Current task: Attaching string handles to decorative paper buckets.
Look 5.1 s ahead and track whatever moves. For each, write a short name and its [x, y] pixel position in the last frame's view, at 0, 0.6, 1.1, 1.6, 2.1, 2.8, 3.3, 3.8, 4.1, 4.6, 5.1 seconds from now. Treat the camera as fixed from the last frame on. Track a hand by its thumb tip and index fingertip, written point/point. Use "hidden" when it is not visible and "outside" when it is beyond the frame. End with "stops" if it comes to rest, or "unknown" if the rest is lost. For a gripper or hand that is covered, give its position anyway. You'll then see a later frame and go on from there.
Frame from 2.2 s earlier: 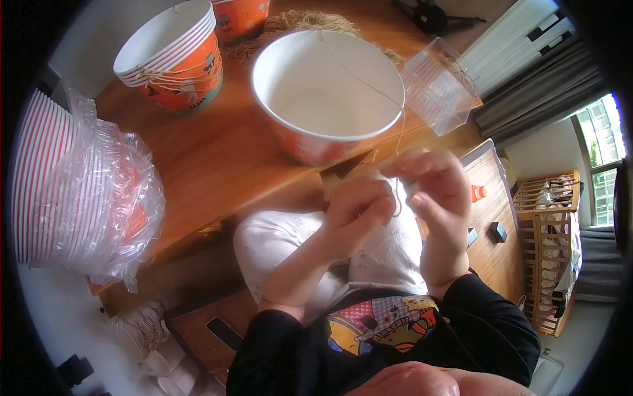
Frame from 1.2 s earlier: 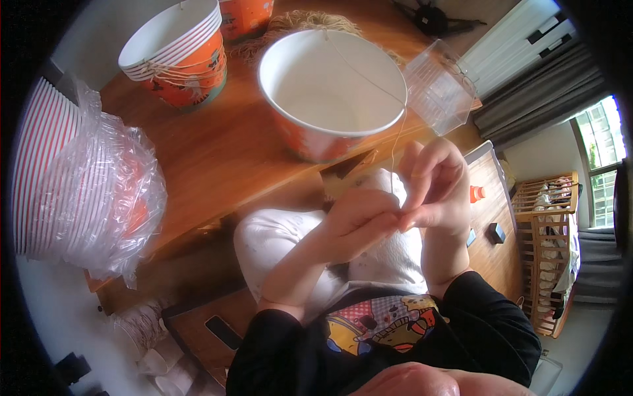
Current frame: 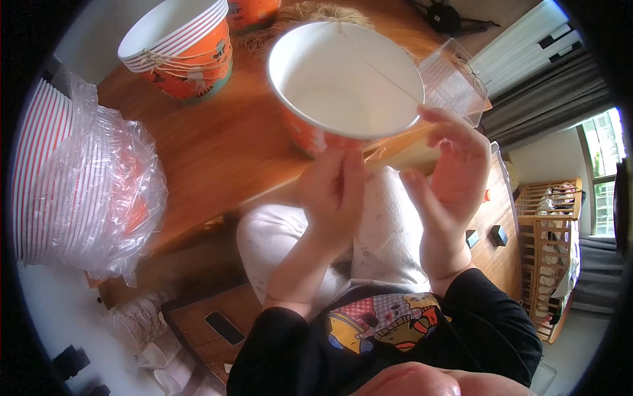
piece of tan twine: [411, 99] [411, 101] [400, 89] [419, 103] [423, 109] [419, 109] [412, 115] stops
left hand: [352, 153]/[358, 160] [358, 154]/[360, 156] [362, 147]/[365, 141] [316, 178]/[320, 170] [353, 170]/[355, 165] [336, 155]/[334, 147] [351, 164]/[344, 156] [353, 169]/[345, 156] [353, 170]/[347, 156] [358, 176]/[354, 155] [354, 171]/[353, 154]
right hand: [400, 171]/[444, 121] [406, 152]/[410, 117] [390, 150]/[372, 110] [426, 160]/[413, 140] [397, 200]/[398, 201] [366, 172]/[378, 154] [369, 191]/[388, 178] [374, 173]/[394, 155] [370, 171]/[388, 152] [368, 179]/[388, 159] [371, 181]/[395, 162]

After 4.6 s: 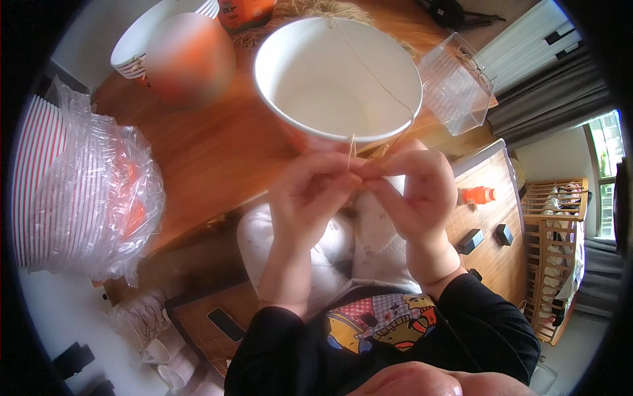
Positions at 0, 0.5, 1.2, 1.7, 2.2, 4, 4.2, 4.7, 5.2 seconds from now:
orange paper bucket with white interior: [337, 90] [337, 91] [337, 91] [334, 93] [329, 100] [331, 101] [329, 103] [329, 102] [335, 100]
piece of tan twine: [411, 115] [412, 115] [409, 116] [400, 112] [383, 120] [382, 126] [380, 126] [380, 125] [385, 125]
left hand: [353, 179]/[349, 158] [349, 174]/[348, 156] [346, 177]/[344, 163] [345, 176]/[335, 160] [333, 181]/[326, 169] [324, 194]/[325, 175] [322, 194]/[323, 181] [330, 194]/[323, 184] [333, 194]/[327, 184]
right hand: [363, 183]/[383, 163] [366, 185]/[390, 166] [366, 182]/[371, 168] [359, 174]/[364, 158] [345, 181]/[348, 155] [346, 182]/[355, 167] [346, 181]/[356, 167] [349, 184]/[361, 166] [354, 182]/[364, 166]

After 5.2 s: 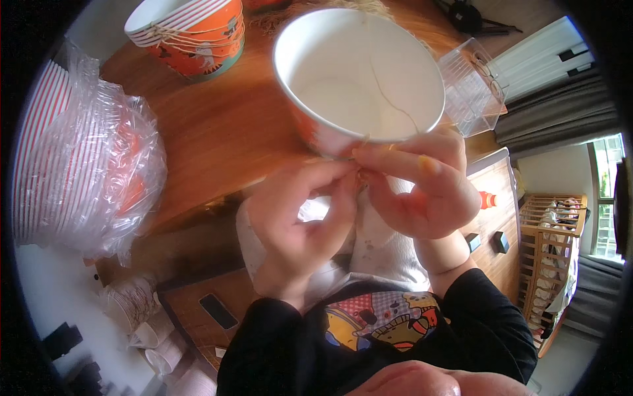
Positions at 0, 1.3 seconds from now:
left hand: [346, 181]/[341, 170] [378, 173]/[379, 159]
right hand: [368, 170]/[385, 152] [389, 173]/[424, 144]

